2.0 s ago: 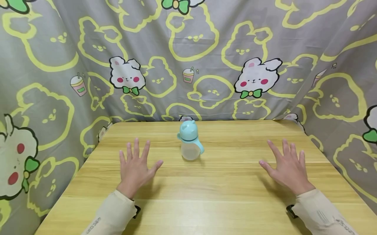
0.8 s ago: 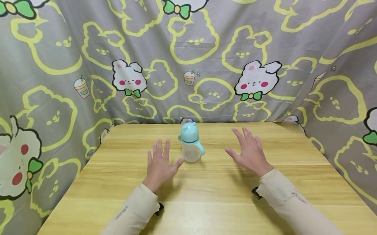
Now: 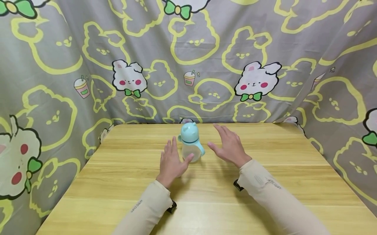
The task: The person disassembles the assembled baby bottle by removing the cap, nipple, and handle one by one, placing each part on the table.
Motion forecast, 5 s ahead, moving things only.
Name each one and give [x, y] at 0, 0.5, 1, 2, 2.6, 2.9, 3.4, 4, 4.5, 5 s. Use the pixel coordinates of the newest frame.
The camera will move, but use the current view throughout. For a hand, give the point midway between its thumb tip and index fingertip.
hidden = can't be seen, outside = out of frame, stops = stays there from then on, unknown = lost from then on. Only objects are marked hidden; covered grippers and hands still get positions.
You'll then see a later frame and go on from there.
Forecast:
clear baby bottle with light blue handles: [191, 151] [191, 151] [190, 150] [191, 149] [191, 149] [192, 149] [194, 148] [197, 145] [200, 144] [202, 145]
light blue domed bottle cap: [189, 132] [189, 132] [189, 132] [188, 132] [190, 132] [191, 132] [199, 129] [207, 128] [212, 129] [214, 132]
left hand: [183, 146] [185, 145] [187, 141] [187, 140] [190, 140] [192, 140] [194, 139] [199, 137] [205, 139] [206, 141]
right hand: [211, 134] [203, 132] [194, 130] [186, 130] [187, 130] [189, 130] [198, 127] [208, 125] [214, 126] [210, 130]

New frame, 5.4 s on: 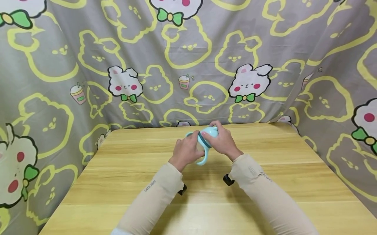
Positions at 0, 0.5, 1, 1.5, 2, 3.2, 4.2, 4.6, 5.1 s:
clear baby bottle with light blue handles: [197, 146] [197, 146] [196, 145] [196, 146] [196, 146] [196, 147] [197, 147] [179, 147] [186, 146]
light blue domed bottle cap: [210, 133] [210, 133] [210, 132] [210, 133] [210, 133] [211, 133] [211, 134] [245, 120] [240, 123]
clear nipple with dark teal collar: hidden hidden hidden hidden hidden hidden hidden [187, 136] [194, 136]
left hand: [202, 143] [202, 142] [202, 142] [201, 142] [201, 142] [202, 143] [202, 144] [181, 143] [188, 142]
right hand: [206, 130] [207, 130] [206, 130] [207, 130] [207, 130] [208, 130] [208, 130] [244, 114] [239, 118]

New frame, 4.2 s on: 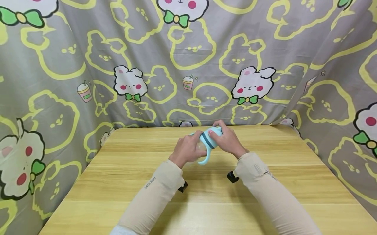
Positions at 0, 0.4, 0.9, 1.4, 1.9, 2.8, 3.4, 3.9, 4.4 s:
clear baby bottle with light blue handles: [200, 146] [182, 146] [189, 145] [190, 146] stops
light blue domed bottle cap: [214, 134] [248, 121] [243, 124] [242, 126] [247, 128] [259, 130] [266, 134] [272, 139] [277, 143]
clear nipple with dark teal collar: hidden [190, 136] [198, 136] [199, 136] stops
left hand: [205, 143] [184, 142] [192, 141] [193, 141] [195, 139] [196, 142] stops
right hand: [212, 130] [247, 115] [242, 119] [241, 123] [245, 125] [257, 128] [266, 132] [272, 137] [276, 141]

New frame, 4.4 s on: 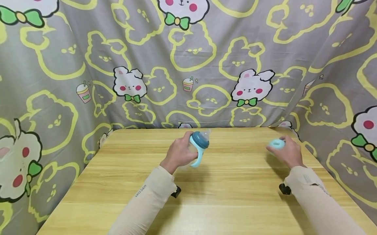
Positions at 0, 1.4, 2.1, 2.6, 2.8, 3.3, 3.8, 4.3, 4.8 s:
light blue domed bottle cap: [277, 145] [284, 155] [283, 156] [282, 156] [285, 159] stops
right hand: [276, 143] [284, 153] [282, 154] [283, 150] [282, 147] [278, 141] [270, 136] [257, 132] [244, 133]

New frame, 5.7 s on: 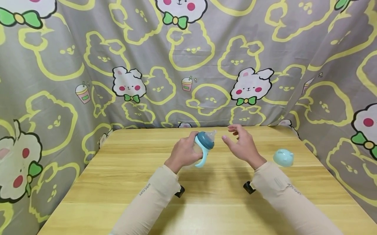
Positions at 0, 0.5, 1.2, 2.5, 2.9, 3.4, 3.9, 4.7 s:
right hand: [226, 132] [219, 132] [211, 135] [206, 139] stops

